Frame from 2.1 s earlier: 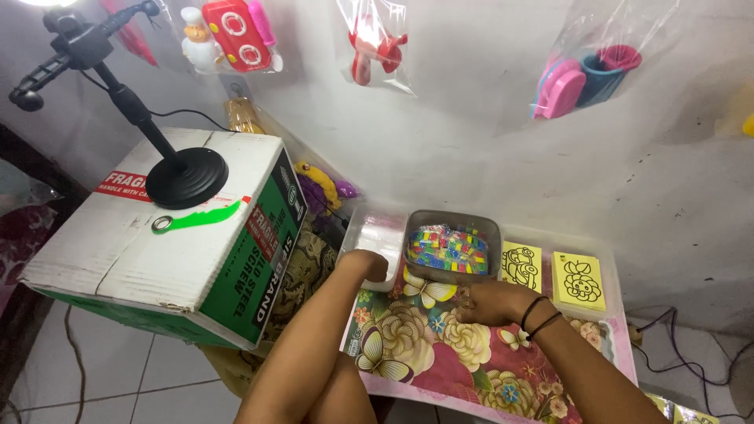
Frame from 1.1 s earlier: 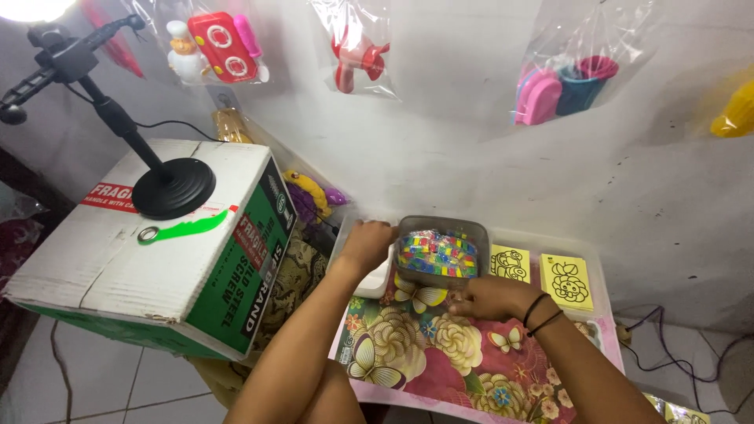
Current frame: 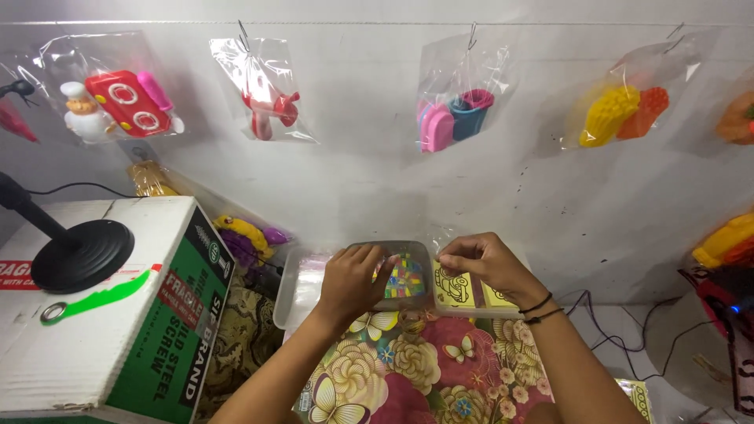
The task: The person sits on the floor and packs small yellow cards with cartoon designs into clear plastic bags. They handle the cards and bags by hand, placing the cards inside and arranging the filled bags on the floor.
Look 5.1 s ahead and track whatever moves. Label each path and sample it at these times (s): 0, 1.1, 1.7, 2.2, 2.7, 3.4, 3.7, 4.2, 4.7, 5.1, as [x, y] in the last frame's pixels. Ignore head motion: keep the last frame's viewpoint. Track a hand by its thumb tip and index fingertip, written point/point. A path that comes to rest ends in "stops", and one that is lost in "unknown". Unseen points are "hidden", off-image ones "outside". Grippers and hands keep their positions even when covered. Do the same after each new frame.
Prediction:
clear plastic bag: [438, 247] [427, 267] [415, 258] [415, 289] [419, 280] [412, 269] [416, 273] stops
left hand: [395, 257]/[386, 258] [401, 289]/[399, 288] [391, 286]/[388, 288] [392, 288]/[390, 293] [394, 289]/[392, 292] [391, 289]/[388, 294] [392, 288]/[388, 294] [391, 289]/[391, 299] stops
right hand: [442, 259]/[439, 260] [445, 245]/[444, 248] [443, 254]/[441, 258] [427, 269]/[425, 283] [424, 274]/[425, 302] [469, 221]/[442, 260] [484, 255]/[478, 258] [494, 290]/[487, 288] [494, 284]/[496, 282] [507, 275]/[507, 261]

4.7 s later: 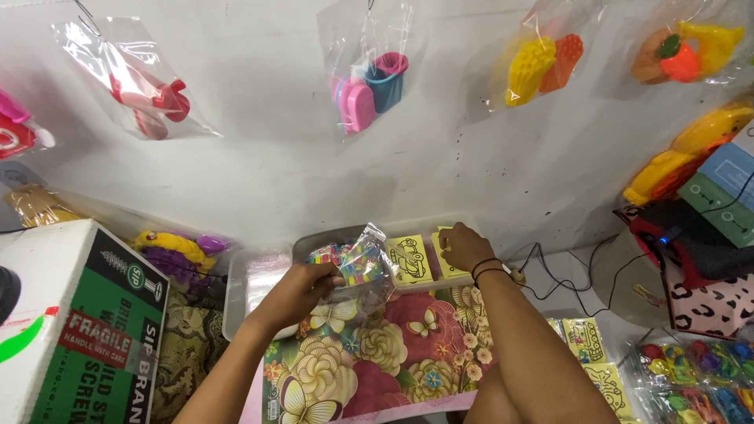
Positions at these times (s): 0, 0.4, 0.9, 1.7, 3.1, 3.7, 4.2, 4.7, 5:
clear plastic bag: [364, 263] [362, 262] [362, 262] [363, 267] [346, 281] stops
yellow card with cartoon flower: [450, 257] [453, 253] [457, 251] [460, 230] [318, 281] [326, 292] [311, 305] [328, 296] [322, 303]
left hand: [337, 282]/[337, 289] [335, 281]/[337, 290] [337, 282]/[337, 290] [336, 284]/[335, 290] [318, 284]/[324, 283] stops
right hand: [445, 253]/[447, 251] [456, 242]/[455, 229] [448, 248]/[457, 239] [467, 230]/[469, 221] [422, 239]/[400, 227] [421, 241]/[398, 236] [414, 247]/[387, 249] [418, 246]/[396, 246] [413, 251]/[388, 249]

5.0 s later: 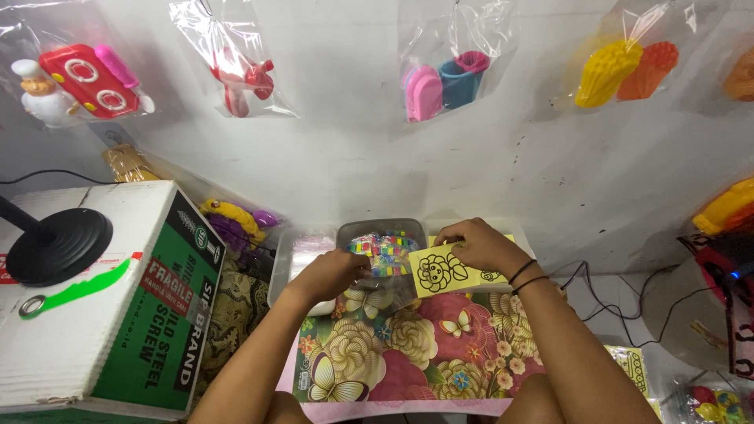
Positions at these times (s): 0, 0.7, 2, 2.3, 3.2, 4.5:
clear plastic bag: [390, 272] [396, 279] [411, 276] stops
yellow card with cartoon flower: [443, 269] [432, 274] [415, 281] [411, 278] [409, 275] [404, 276]
right hand: [461, 249]/[435, 244] [447, 254]/[423, 250] [422, 263]/[426, 261] [420, 262]/[423, 259] [428, 265]/[424, 261] [420, 267]/[426, 261]

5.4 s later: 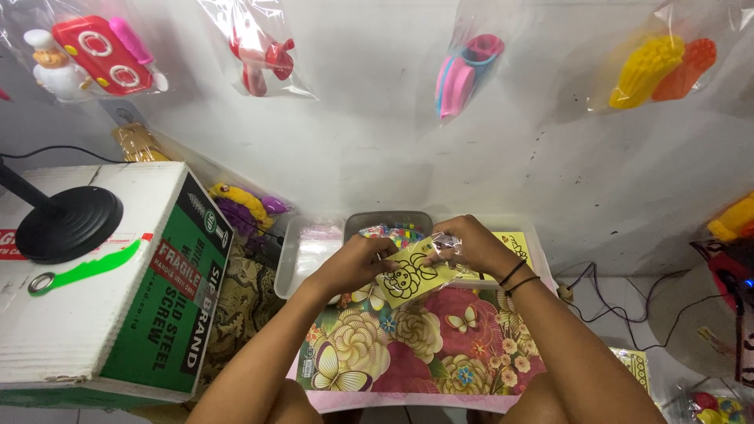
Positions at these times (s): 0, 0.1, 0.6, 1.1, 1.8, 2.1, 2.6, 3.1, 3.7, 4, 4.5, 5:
clear plastic bag: [418, 267] [420, 268] [417, 269] [417, 268] [423, 253] [423, 244] [423, 249] stops
yellow card with cartoon flower: [412, 273] [414, 274] [408, 275] [407, 273] [411, 257] [411, 245] [411, 250] stops
left hand: [395, 267]/[394, 258] [396, 267]/[395, 257] [396, 267]/[395, 257] [395, 262]/[397, 253] [385, 232]/[389, 232] [385, 246]/[385, 250] [384, 247]/[379, 255] [384, 248]/[381, 255] [387, 253]/[390, 252] [391, 256]/[388, 267] stops
right hand: [430, 262]/[443, 255] [430, 263]/[444, 254] [425, 266]/[440, 257] [423, 265]/[442, 258] [434, 254]/[447, 255] [438, 243]/[451, 246] [439, 250]/[450, 250] [437, 254]/[449, 253] [433, 254]/[448, 252] [430, 255]/[446, 252] [425, 249]/[440, 248] [421, 257]/[427, 244]

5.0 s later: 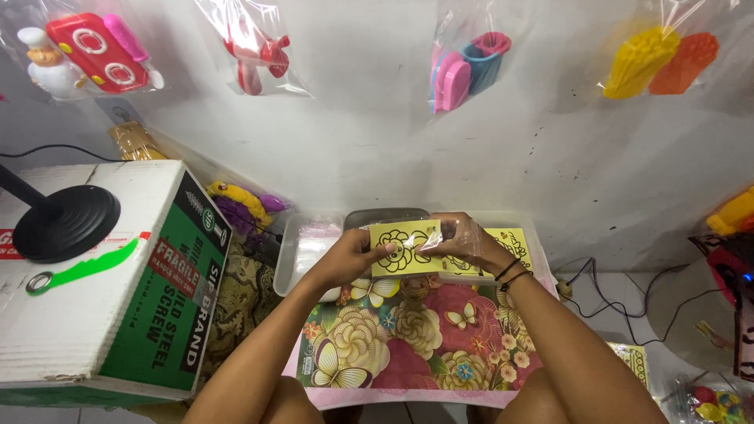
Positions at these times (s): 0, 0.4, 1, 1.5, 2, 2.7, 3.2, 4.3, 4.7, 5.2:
clear plastic bag: [417, 245] [416, 248] [414, 242] [413, 236] [415, 238] [416, 238] [413, 235] stops
yellow card with cartoon flower: [405, 247] [405, 249] [401, 243] [399, 238] [401, 239] [402, 239] [401, 236] stops
left hand: [388, 251]/[386, 263] [384, 251]/[382, 263] [383, 247]/[379, 259] [383, 243]/[380, 257] [383, 244]/[382, 256] [384, 244]/[384, 251] [385, 241]/[382, 254] stops
right hand: [419, 254]/[425, 241] [427, 254]/[425, 240] [473, 219]/[467, 217] [430, 287]/[450, 292] [429, 308]/[412, 291] [411, 296]/[434, 301] [413, 268]/[413, 251] [400, 303]/[401, 307] [405, 308]/[408, 317] [397, 324]/[391, 320]

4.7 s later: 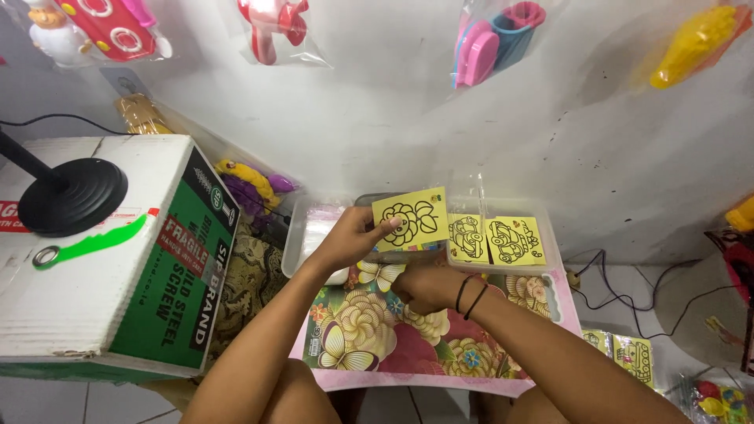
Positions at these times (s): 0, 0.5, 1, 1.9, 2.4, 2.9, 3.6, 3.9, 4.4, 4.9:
right hand: [414, 297]/[416, 305] [404, 312]/[398, 308] [404, 304]/[398, 300] [407, 310]/[402, 305] [406, 312]/[404, 311] [390, 320]/[389, 318] [392, 313]/[397, 318] [393, 312]/[399, 315] [396, 309]/[402, 310] [398, 315]/[402, 315]

